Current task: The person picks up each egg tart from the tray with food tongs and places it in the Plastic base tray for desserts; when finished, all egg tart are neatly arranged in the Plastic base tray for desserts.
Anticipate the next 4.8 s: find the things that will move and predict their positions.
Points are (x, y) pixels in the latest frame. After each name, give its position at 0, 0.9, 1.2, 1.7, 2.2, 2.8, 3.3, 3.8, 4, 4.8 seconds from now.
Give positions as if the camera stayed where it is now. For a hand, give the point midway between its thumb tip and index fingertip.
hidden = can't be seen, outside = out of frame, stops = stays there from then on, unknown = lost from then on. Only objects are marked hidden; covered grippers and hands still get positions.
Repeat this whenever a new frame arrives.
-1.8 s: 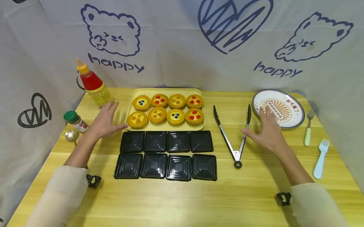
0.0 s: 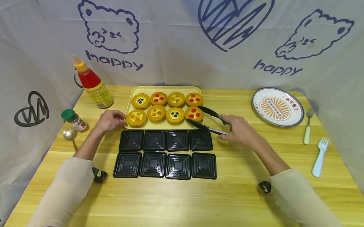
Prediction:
black-tipped metal food tongs: (214, 124) (228, 145) (227, 145) (203, 122) (197, 120) (200, 140) (200, 138) (179, 116) (179, 116) (176, 139)
egg tart with red berries: (194, 114) (201, 136) stops
egg tart with blueberries: (175, 115) (175, 115) (175, 115) (175, 115) (176, 115) (176, 136) stops
egg tart with yellow fruit: (156, 113) (156, 113) (156, 113) (156, 113) (156, 113) (156, 113) (156, 113) (156, 113) (157, 113) (152, 137)
right hand: (217, 125) (229, 145) (229, 144) (205, 125) (199, 122) (203, 141) (200, 138) (181, 119) (180, 119) (182, 139)

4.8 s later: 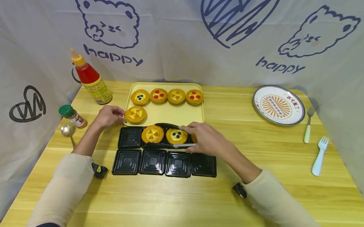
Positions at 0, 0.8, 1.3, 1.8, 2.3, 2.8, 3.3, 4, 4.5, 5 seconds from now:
black-tipped metal food tongs: (176, 137) (156, 117) (156, 116) (153, 137) (166, 127) (210, 104) (217, 108) (238, 167) (238, 167) (209, 113)
egg tart with yellow fruit: (135, 114) (135, 114) (135, 113) (129, 136) stops
egg tart with red berries: (195, 96) (195, 96) (195, 96) (195, 96) (195, 96) (195, 96) (198, 100) (205, 158) (205, 161) (205, 161)
right hand: (182, 137) (160, 120) (161, 119) (157, 136) (172, 126) (212, 106) (220, 111) (239, 166) (239, 166) (210, 117)

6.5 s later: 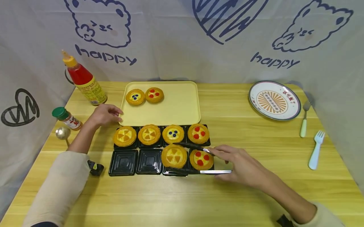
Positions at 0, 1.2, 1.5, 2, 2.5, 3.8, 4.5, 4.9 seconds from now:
black-tipped metal food tongs: (207, 162) (178, 101) (173, 99) (178, 108) (176, 158) (155, 100) (158, 104) (156, 133)
egg tart with red berries: (154, 95) (154, 95) (155, 96) (154, 102) (146, 157) (149, 160) stops
egg tart with blueberries: (135, 97) (135, 97) (135, 97) (135, 97) (135, 97) (135, 97) (139, 101) (131, 130)
right hand: (208, 160) (182, 104) (175, 101) (182, 111) (182, 156) (159, 102) (161, 107) (163, 132)

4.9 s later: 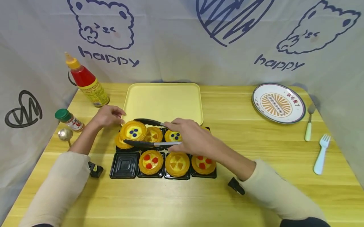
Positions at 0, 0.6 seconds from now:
black-tipped metal food tongs: (159, 135) (145, 164)
egg tart with blueberries: (133, 132) (122, 164)
right hand: (165, 135) (152, 163)

